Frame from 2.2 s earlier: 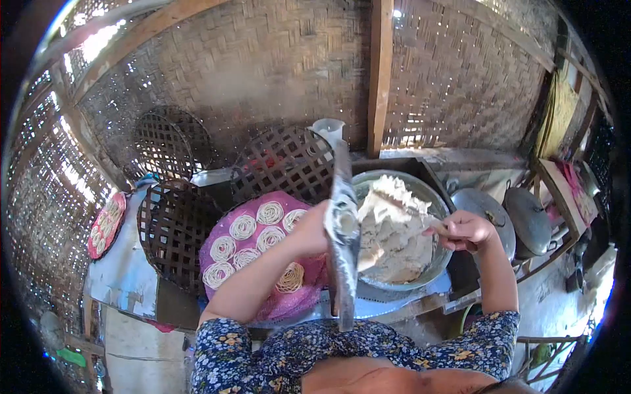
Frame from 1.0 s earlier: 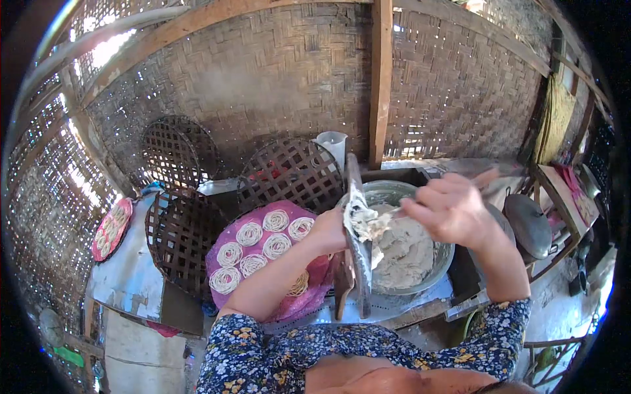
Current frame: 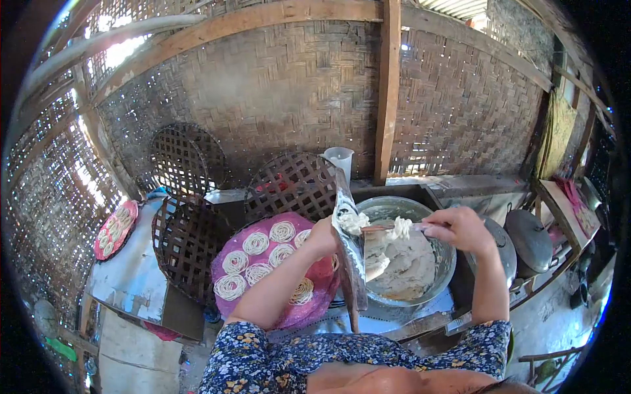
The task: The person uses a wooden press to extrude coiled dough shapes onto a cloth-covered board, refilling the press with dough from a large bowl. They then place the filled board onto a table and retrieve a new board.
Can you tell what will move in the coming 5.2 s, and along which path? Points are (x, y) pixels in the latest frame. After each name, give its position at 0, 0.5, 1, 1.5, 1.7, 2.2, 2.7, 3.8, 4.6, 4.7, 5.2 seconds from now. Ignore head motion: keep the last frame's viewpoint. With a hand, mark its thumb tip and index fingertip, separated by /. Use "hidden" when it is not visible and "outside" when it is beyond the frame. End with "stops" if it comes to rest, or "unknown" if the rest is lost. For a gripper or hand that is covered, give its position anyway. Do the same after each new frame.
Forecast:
wooden press mold with metal tube: (348, 225) (361, 235) (356, 223) (351, 219) (350, 218) (355, 221) (379, 232) (297, 246) (301, 263) (304, 262) (332, 264)
wooden press plunger: (349, 286) (349, 286) (349, 286) (349, 286) (349, 286) (349, 286) (349, 286) (366, 251) (425, 254) (427, 250) (379, 245)
wooden-handled dough spatula: (396, 229) (442, 204) (380, 205) (382, 236) (389, 226) (404, 233) (405, 240) hidden (402, 280) (402, 280) hidden
left hand: (356, 237)/(352, 221) (367, 243)/(356, 229) (359, 230)/(354, 218) (357, 226)/(357, 215) (360, 228)/(359, 216) (358, 229)/(355, 223) (378, 242)/(368, 230) (310, 264)/(315, 239) (310, 276)/(311, 257) (311, 277)/(313, 259) (325, 282)/(328, 267)
right hand: (428, 232)/(429, 223) (395, 239)/(401, 227) (412, 234)/(411, 227) (401, 250)/(407, 242) (405, 244)/(409, 239) (417, 248)/(419, 244) (433, 243)/(435, 240) (388, 259)/(364, 236) (416, 249)/(430, 230) (419, 245)/(429, 230) (379, 262)/(389, 217)

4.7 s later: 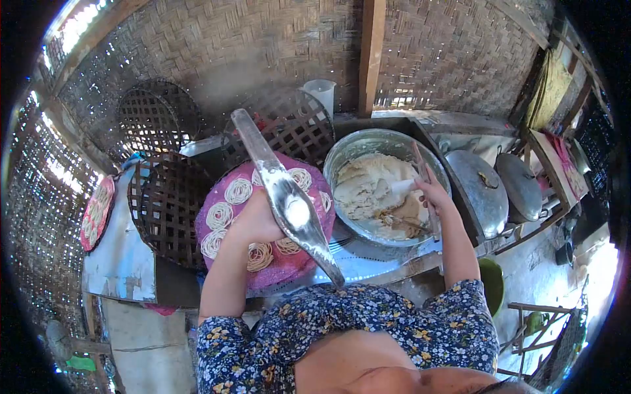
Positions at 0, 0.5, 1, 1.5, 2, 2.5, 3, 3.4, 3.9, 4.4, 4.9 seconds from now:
wooden press mold with metal tube: (294, 207) (322, 206) (311, 197) (287, 171) (278, 183) (266, 186) (258, 186) (248, 183) (300, 189) (332, 189) (341, 163)
wooden press plunger: (424, 187) (378, 183) (322, 188) (308, 153) (280, 163) (268, 177) (257, 174) (249, 171) (311, 177) (332, 169) (362, 156)
left hand: (304, 224)/(304, 202) (318, 227)/(319, 210) (326, 221)/(317, 206) (305, 190)/(306, 153) (225, 114)/(245, 107) (214, 137)/(231, 144) (198, 133)/(214, 144) (179, 131)/(195, 144) (282, 138)/(308, 150) (313, 175)/(320, 181) (306, 203)/(303, 187)
right hand: (415, 182)/(425, 166) (381, 202)/(387, 150) (355, 241)/(354, 182) (359, 222)/(332, 181) (368, 196)/(347, 200) (347, 211)/(342, 206) (354, 225)/(350, 203) (340, 231)/(333, 198) (366, 236)/(361, 205) (367, 224)/(364, 196) (382, 214)/(379, 193)

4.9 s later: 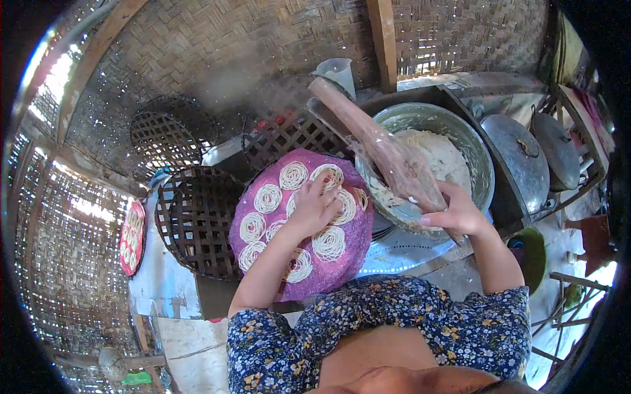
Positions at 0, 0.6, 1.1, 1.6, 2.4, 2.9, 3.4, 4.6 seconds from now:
wooden press mold with metal tube: (373, 172) (408, 256) (376, 283) (386, 263) (380, 267) (380, 267) (380, 267) hidden
wooden press plunger: (396, 163) (436, 256) (411, 272) (385, 267) (379, 263) stops
purple cloth-covered tray of dough coils: (301, 225) (301, 225) (301, 225) (301, 225) (297, 229) (297, 229) (245, 235) (121, 243)
left hand: (340, 206)/(335, 187) (205, 256)/(211, 251) (307, 264)/(302, 245) (231, 290)/(232, 281) (259, 288)/(251, 275) (269, 284)/(265, 269) (222, 306)/(216, 290) (128, 271)/(122, 266)
right hand: (424, 224)/(419, 192) (464, 299)/(454, 273) (437, 298)/(435, 271) (410, 283)/(412, 253) (402, 282)/(403, 255) (409, 276)/(408, 255) (409, 269)/(406, 253) (190, 267)/(169, 255)

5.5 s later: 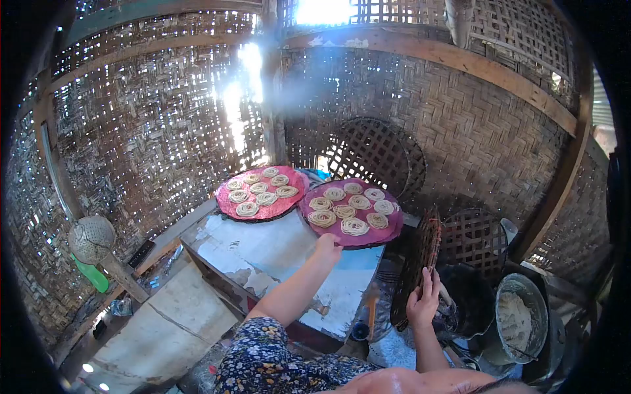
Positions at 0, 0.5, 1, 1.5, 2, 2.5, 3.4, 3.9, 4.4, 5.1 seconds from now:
dark woven bamboo tray: (422, 266) (418, 262) (416, 257) (418, 258) (419, 258) (419, 259) (408, 262) (474, 282) (459, 306) (454, 305)
light brown woven bamboo tray: (411, 271) (410, 268) (408, 263) (410, 264) (411, 263) (411, 263) (389, 255) (390, 267) (382, 270) (382, 270)
left hand: (335, 235)/(333, 228) (250, 202)/(257, 201) (253, 194)/(257, 196) (355, 243)/(353, 210) (367, 246)/(377, 217) (359, 237)/(364, 207) (394, 257)/(395, 230) (380, 260)/(380, 231) (359, 254)/(346, 231) (244, 307)/(237, 307)
right hand: (421, 290)/(427, 269) (417, 292)/(424, 270) (414, 289)/(420, 268) (414, 291)/(419, 270) (414, 293)/(419, 273) (412, 294)/(417, 275) (395, 301)/(413, 283) (490, 318)/(494, 310) (486, 336)/(485, 334) (482, 361)/(477, 361)

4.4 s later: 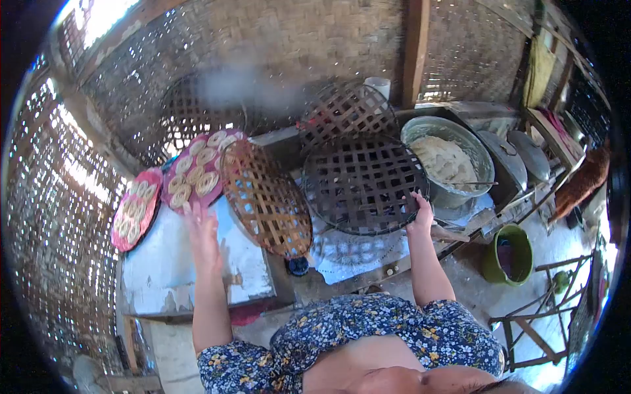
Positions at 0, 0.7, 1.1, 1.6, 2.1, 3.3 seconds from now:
pink mesh cloth: hidden (237, 311) (234, 302) (231, 302) (231, 307) (273, 356)
left hand: (211, 216)/(192, 203) (201, 322)/(198, 326) (236, 315)/(220, 323) (237, 312)/(224, 326) (233, 322)/(221, 332) (334, 329)/(334, 315)
right hand: (419, 194)/(416, 192) (434, 219)/(429, 221) (449, 251)/(444, 252) (462, 273)/(461, 279) (448, 288)/(452, 295) (416, 333)/(406, 295)

